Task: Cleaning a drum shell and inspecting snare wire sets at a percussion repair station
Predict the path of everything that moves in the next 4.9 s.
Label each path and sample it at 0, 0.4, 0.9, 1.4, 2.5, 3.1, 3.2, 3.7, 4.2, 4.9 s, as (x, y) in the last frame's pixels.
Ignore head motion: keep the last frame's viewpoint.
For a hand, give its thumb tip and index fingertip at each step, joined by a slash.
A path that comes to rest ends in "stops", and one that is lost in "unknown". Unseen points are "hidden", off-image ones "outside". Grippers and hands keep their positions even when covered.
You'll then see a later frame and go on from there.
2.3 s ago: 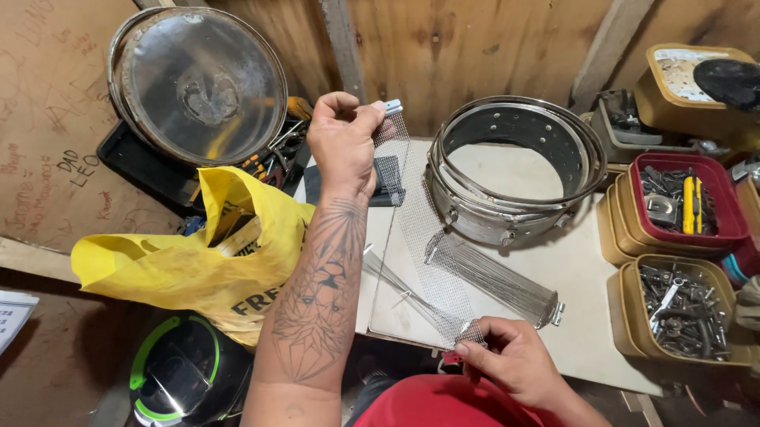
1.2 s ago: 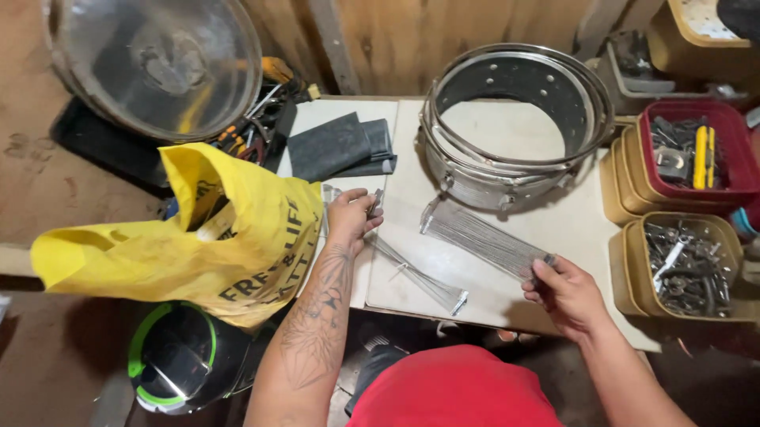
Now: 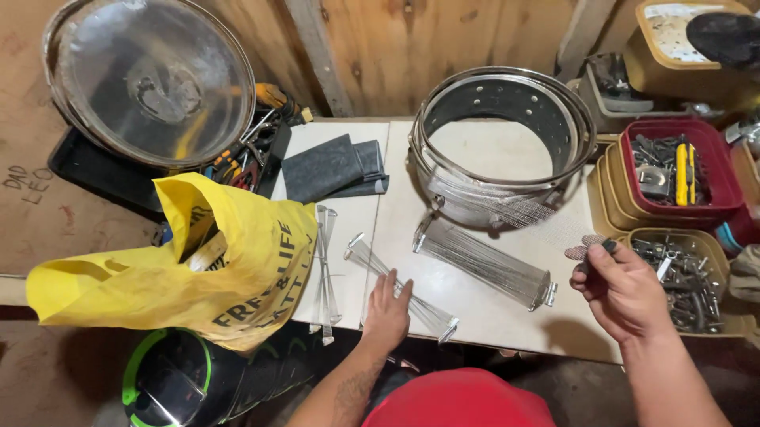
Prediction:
narrow flat snare wire set: (511, 211) (527, 147) (508, 155) (393, 161) (399, 171) stops
narrow snare wire set with tie: (400, 288) (400, 288) (400, 288) (400, 288) (400, 288) (432, 296) (431, 294) (431, 298) (438, 309) (437, 311)
narrow snare wire set: (405, 293) (405, 293) (405, 293) (405, 293) (405, 293) (435, 298) (435, 296) (434, 299) (433, 301) (435, 307)
left hand: (399, 312)/(407, 281) (399, 321)/(379, 288) (398, 322)/(380, 290) (398, 324)/(379, 292) (400, 321)/(380, 290) (381, 263)/(362, 251) (385, 265)/(367, 252) (378, 279)/(367, 263) (378, 293)/(363, 277) (382, 285)/(370, 271)
right hand: (592, 249)/(590, 248) (577, 209)/(574, 207) (551, 204)/(548, 193) (399, 204)/(410, 196) (442, 337)/(449, 309) (478, 340)/(484, 318) (481, 334)/(483, 325) (481, 334)/(482, 317) (496, 327)/(498, 317) (497, 330)/(493, 318)

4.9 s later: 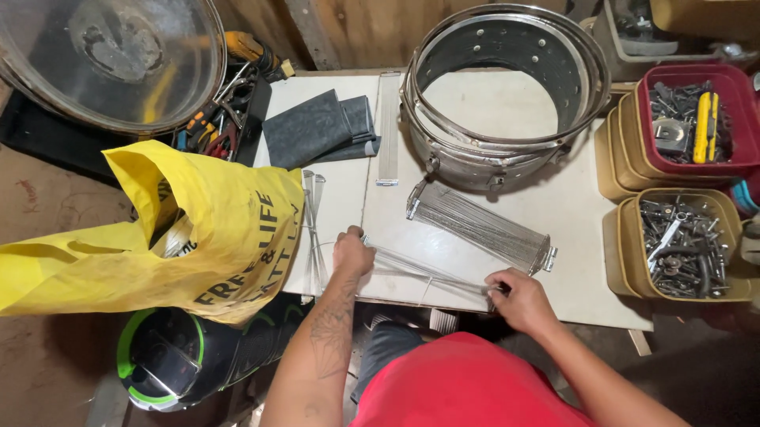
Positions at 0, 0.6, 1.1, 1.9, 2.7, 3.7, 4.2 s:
tied pair of snare wire sets: (313, 232) (313, 232) (313, 232) (313, 232) (313, 232) (408, 263) (397, 270)
narrow snare wire set with tie: (430, 276) (496, 252) (483, 233) (475, 238) stops
narrow snare wire set: (427, 273) (427, 267) (426, 270) (424, 263) (463, 222) (483, 252) (483, 252)
left hand: (374, 251)/(361, 237) (368, 250)/(357, 239) (366, 253)/(352, 240) (387, 252)/(386, 239) (330, 276)/(312, 259) (418, 287)/(419, 284) (411, 295)/(412, 292)
right hand: (491, 293)/(487, 282) (572, 278)/(568, 266) (566, 258)/(564, 246) (469, 290)/(462, 269) (493, 262)/(499, 231) (420, 275)/(418, 278) (422, 268)/(417, 279)

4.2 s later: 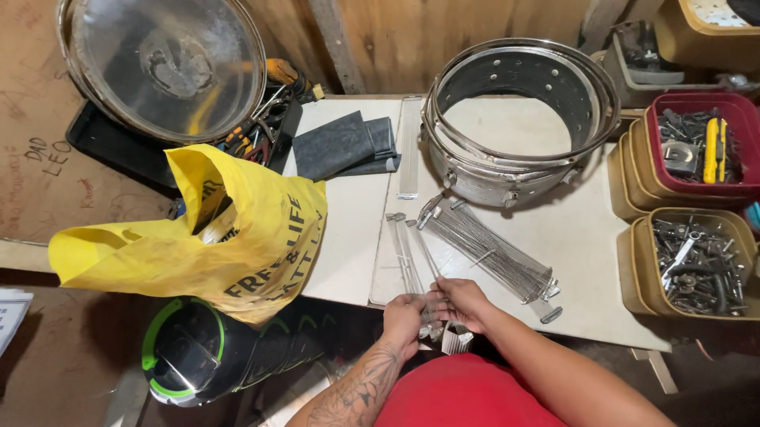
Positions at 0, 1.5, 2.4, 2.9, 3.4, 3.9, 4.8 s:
tied pair of snare wire sets: (414, 270) (461, 248) (438, 246) (428, 250) (418, 245) (413, 249) hidden
wide snare wire set: (488, 249) (459, 238) (449, 256) stops
left hand: (425, 302)/(426, 300) (433, 316)/(432, 319) (461, 260)/(440, 271) (444, 254)/(444, 262) (434, 241)/(428, 243) (419, 251)/(417, 249) (447, 262)/(435, 261)
right hand: (437, 277)/(431, 288) (476, 270)/(480, 255) (472, 277)/(462, 262) (494, 332)/(509, 350) (440, 339)/(439, 343) (487, 342)/(482, 353) (454, 303)/(476, 273)

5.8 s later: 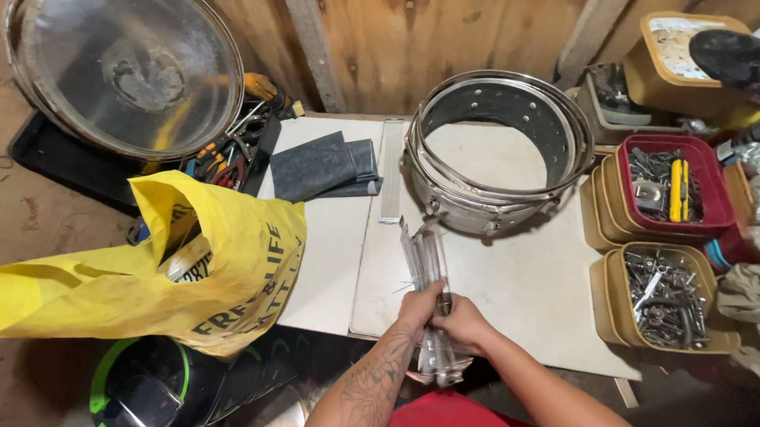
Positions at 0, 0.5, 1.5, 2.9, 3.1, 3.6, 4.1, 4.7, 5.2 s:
wide snare wire set: (432, 294) (387, 296) outside (71, 160) (92, 191) (156, 222) (147, 228) (81, 243) (81, 243)
yellow printed tote bag: (192, 267) (192, 267) (192, 277) (230, 267) (224, 262) (223, 264) (218, 262) (232, 261) (233, 267)
left hand: (442, 281)/(440, 296) (398, 301)/(396, 298) outside (134, 179)/(134, 178) (125, 233)/(132, 224) (164, 273)/(168, 255) (179, 284)/(160, 241) (155, 364)/(156, 323) (124, 280)/(114, 274)
right hand: (433, 323)/(435, 312) (419, 352)/(416, 320) (185, 254)/(163, 261) (208, 177)/(193, 149) (205, 174)/(161, 133) (232, 195)/(172, 151) (207, 185)/(152, 153) (191, 185)/(179, 153) (154, 182)/(167, 178)

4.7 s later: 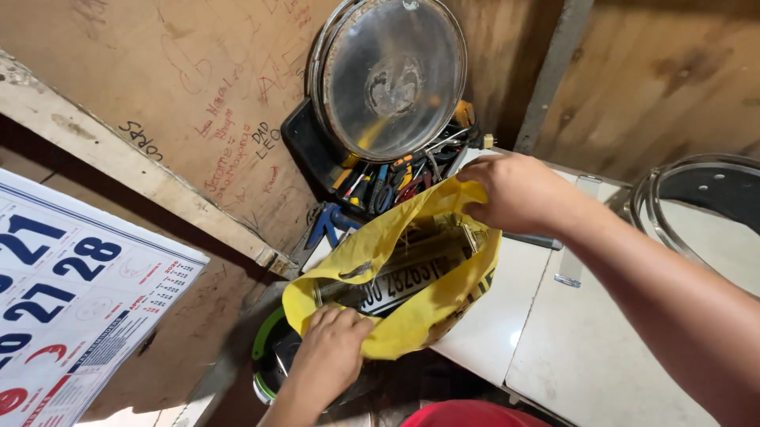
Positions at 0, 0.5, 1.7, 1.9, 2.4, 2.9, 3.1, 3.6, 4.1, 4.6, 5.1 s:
left hand: (365, 362)/(374, 323) (365, 275)/(359, 267) (394, 285)/(422, 255) (398, 286)/(419, 255) (447, 372)/(445, 340) (421, 351)/(412, 361) (394, 301)/(391, 292) (365, 317)/(362, 309) (332, 312)/(342, 322) (329, 335)/(365, 331) (335, 318)/(357, 326)
right hand: (467, 213)/(458, 179) (425, 198)/(431, 197) (545, 376)/(545, 365) (502, 358)/(496, 343) (479, 345)/(450, 318) (455, 349)/(460, 347) (463, 350)/(460, 342) (457, 352)/(454, 345) (457, 349)/(455, 343) (457, 354)/(450, 349) (461, 360)/(459, 356)

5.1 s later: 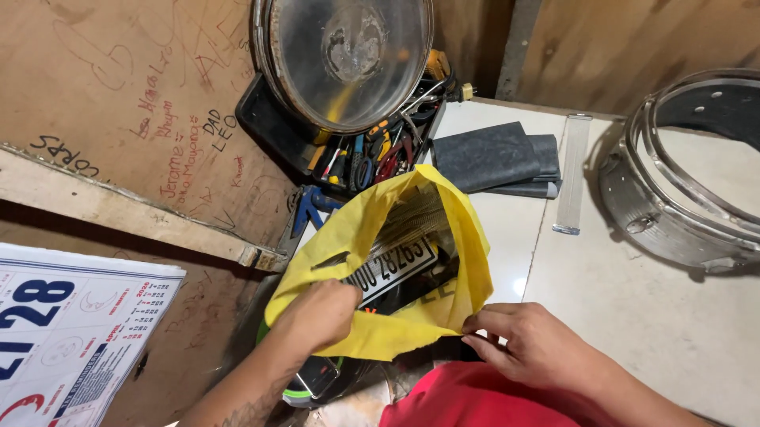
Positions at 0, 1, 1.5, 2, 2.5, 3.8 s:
wide snare wire set: (410, 222) (410, 222) (410, 222) (410, 222) (393, 216) hidden
yellow printed tote bag: (386, 267) (384, 262) (387, 266) (389, 267) (386, 262) (404, 235)
left hand: (329, 313)/(355, 316) (339, 305)/(358, 292) (410, 299)/(408, 303) (411, 284)/(407, 293) (383, 252)/(374, 215) (551, 116)/(551, 109)
right hand: (467, 341)/(465, 337) (458, 340)/(464, 335) (456, 341)/(460, 338) (460, 343)/(465, 340) (470, 336)/(487, 340) (661, 426)/outside

